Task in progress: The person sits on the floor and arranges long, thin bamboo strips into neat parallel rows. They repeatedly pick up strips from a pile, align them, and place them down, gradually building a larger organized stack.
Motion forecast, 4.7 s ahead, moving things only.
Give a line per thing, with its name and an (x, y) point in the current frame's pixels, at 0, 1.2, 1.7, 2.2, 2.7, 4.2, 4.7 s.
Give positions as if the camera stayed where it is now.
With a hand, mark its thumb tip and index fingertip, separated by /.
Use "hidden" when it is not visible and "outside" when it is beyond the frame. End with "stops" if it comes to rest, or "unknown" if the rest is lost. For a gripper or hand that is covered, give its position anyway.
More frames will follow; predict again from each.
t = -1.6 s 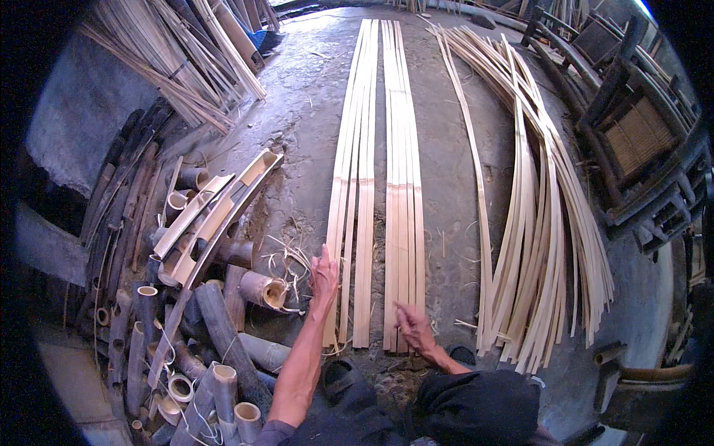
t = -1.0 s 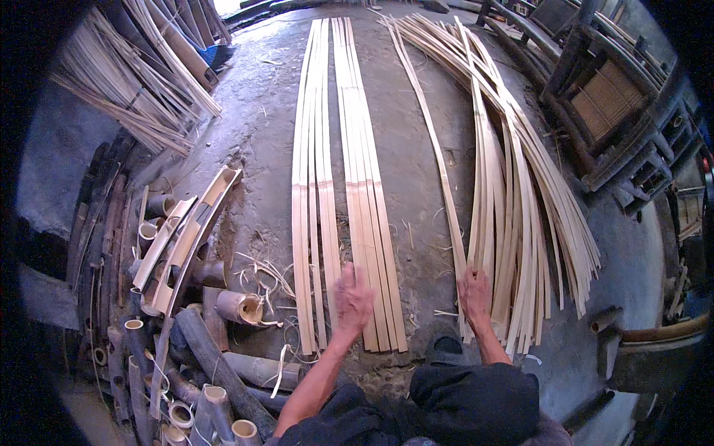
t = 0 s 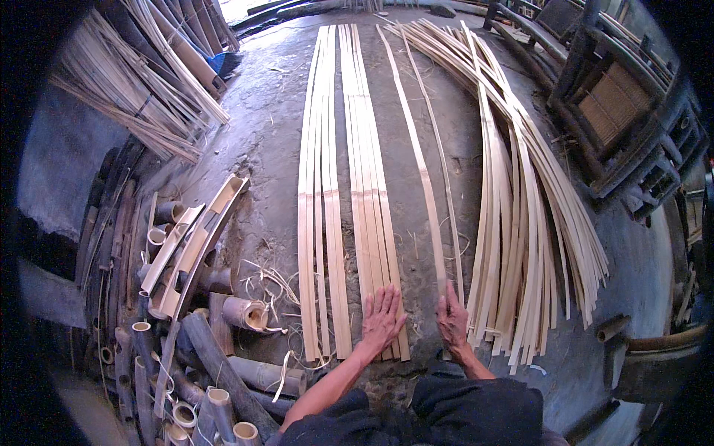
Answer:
long flat bamboo strip: (427, 187) (383, 179) (344, 192) stops
right hand: (441, 299)/(451, 282) (401, 310)/(408, 290) (359, 311)/(366, 288) (356, 322)/(361, 295) (354, 322)/(356, 293) (382, 331)/(380, 308) (383, 335)/(383, 311)

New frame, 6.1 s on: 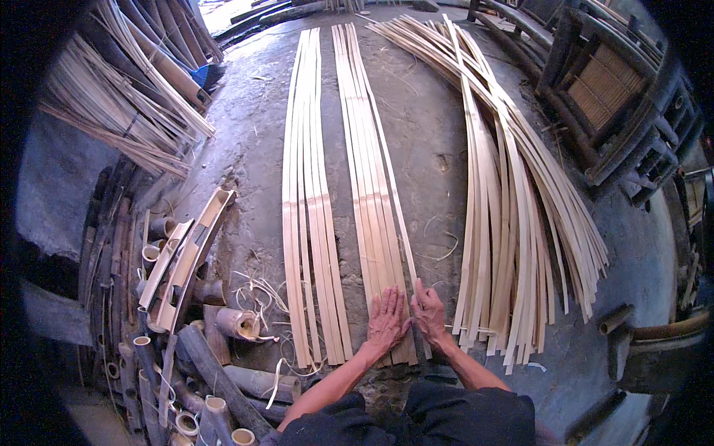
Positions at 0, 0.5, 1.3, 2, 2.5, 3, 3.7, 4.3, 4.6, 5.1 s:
long narrow bamboo strip: (396, 195) (393, 197) (395, 195) (386, 194) (361, 201) (377, 196) (380, 197) (387, 195) (386, 195) (379, 195)
right hand: (415, 299)/(419, 280) (411, 305)/(415, 285) (412, 299)/(417, 282) (410, 307)/(416, 286) (383, 307)/(388, 291) (398, 305)/(404, 286) (396, 305)/(400, 289) (408, 302)/(407, 287) (406, 303)/(407, 288) (399, 306)/(403, 291)

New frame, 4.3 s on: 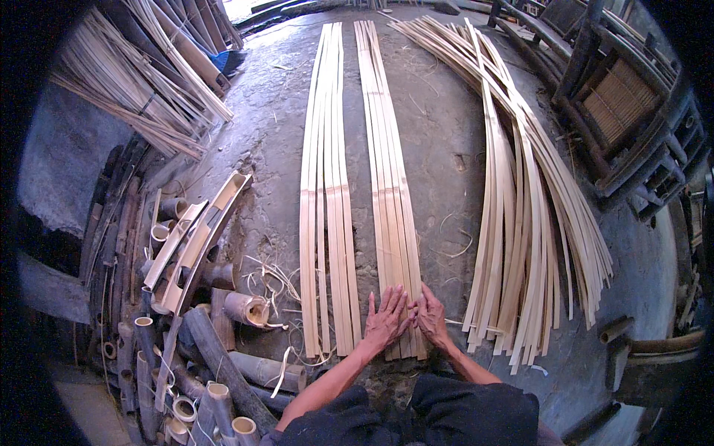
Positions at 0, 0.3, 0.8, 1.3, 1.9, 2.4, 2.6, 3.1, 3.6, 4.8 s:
long flat bamboo strip: (344, 190) (344, 190) (344, 190) (344, 190) (344, 190) (344, 190) (344, 187) (315, 188) stops
long narrow bamboo strip: (405, 190) (404, 190) (397, 189) (379, 184) (353, 193) (352, 193) (347, 190) (342, 194) stops
left hand: (410, 319)/(404, 294) (409, 319)/(404, 294) (406, 320)/(403, 294) (392, 309)/(389, 289) (356, 296)/(344, 280) (350, 292)/(343, 281) (357, 287)/(354, 285) (324, 279)/(322, 285) (323, 285)/(322, 288) (331, 293)/(323, 285)
right hand: (419, 297)/(419, 282) (418, 298)/(420, 283) (411, 299)/(416, 285) (396, 300)/(400, 284) (367, 309)/(370, 289) (362, 308)/(371, 285) (366, 307)/(376, 284) (359, 304)/(363, 283) (353, 306)/(357, 287) (357, 314)/(359, 294)

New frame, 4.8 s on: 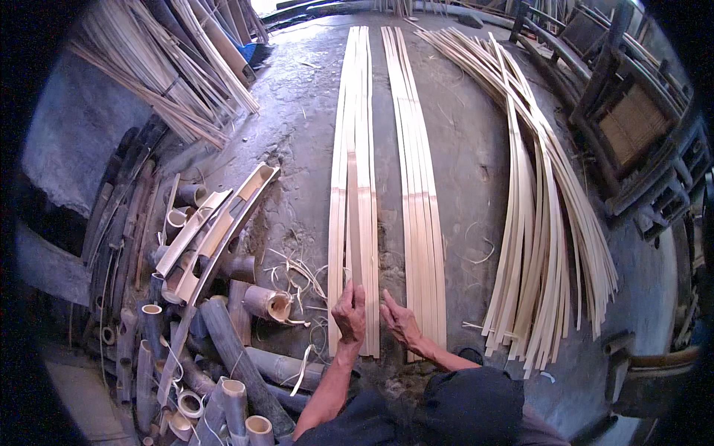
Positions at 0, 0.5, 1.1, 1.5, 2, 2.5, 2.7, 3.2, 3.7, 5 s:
long flat bamboo strip: (353, 182) (375, 178) (377, 186) (374, 186) (373, 187) (373, 187) (373, 187) (373, 187) (373, 187) hidden
long narrow bamboo strip: (374, 192) (384, 183) (384, 188) (384, 186) (380, 186) (380, 187) (379, 187) (378, 187) (379, 186) (383, 181)
left hand: (360, 286)/(351, 278) (387, 270)/(383, 264) (386, 277)/(381, 272) (376, 291)/(368, 275) (372, 293)/(368, 276) (363, 294)/(354, 277) (364, 294)/(354, 277) (359, 296)/(353, 280) (343, 287)/(325, 268) (389, 273)/(385, 276)
right hand: (381, 310)/(384, 290) (390, 320)/(393, 296) (390, 319)/(395, 293) (386, 322)/(394, 298) (383, 330)/(389, 307) (382, 331)/(387, 307) (383, 330)/(388, 305) (382, 332)/(387, 306) (389, 329)/(394, 307) (387, 331)/(393, 304)

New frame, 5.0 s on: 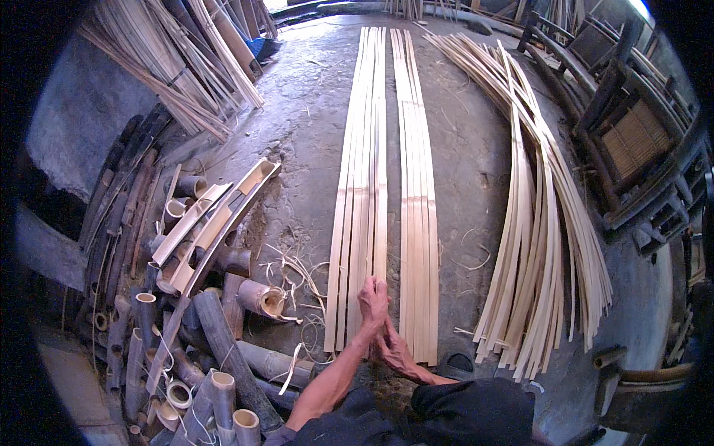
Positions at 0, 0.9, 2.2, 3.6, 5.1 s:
long narrow bamboo strip: (382, 187) (401, 194) (441, 200) (393, 189) (379, 194)
left hand: (382, 279)/(379, 281) (403, 290)/(403, 282) (431, 322)/(432, 298) (380, 277)/(374, 264) (333, 277)/(319, 260)
right hand: (378, 336)/(385, 310) (400, 340)/(409, 318) (439, 329)/(447, 312) (390, 340)/(398, 317) (377, 346)/(371, 334)

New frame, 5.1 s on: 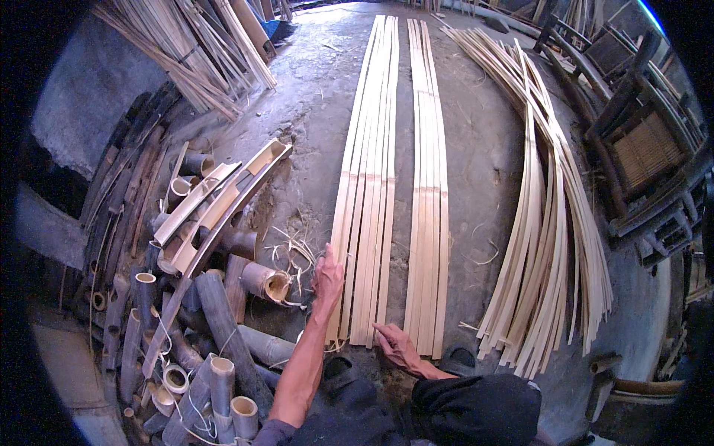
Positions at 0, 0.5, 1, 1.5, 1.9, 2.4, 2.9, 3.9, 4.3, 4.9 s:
long flat bamboo strip: (344, 176) (353, 163) (362, 164) (366, 172) (368, 166) (350, 168) (335, 171) (345, 175) stops
left hand: (339, 263)/(326, 245) (351, 258)/(338, 241) (356, 262)/(344, 245) (362, 263)/(349, 246) (363, 263)/(351, 247) (346, 261)/(334, 246) (326, 263)/(316, 246) (334, 266)/(328, 247) (331, 264)/(324, 246) (335, 270)/(328, 250)
right hand: (381, 336)/(376, 324) (380, 337)/(375, 325) (376, 339)/(372, 325) (374, 333)/(370, 322) (361, 333)/(359, 317) (364, 340)/(360, 328) (367, 343)/(363, 336) (375, 341)/(370, 334) (377, 340)/(373, 332) (384, 324)/(386, 310)

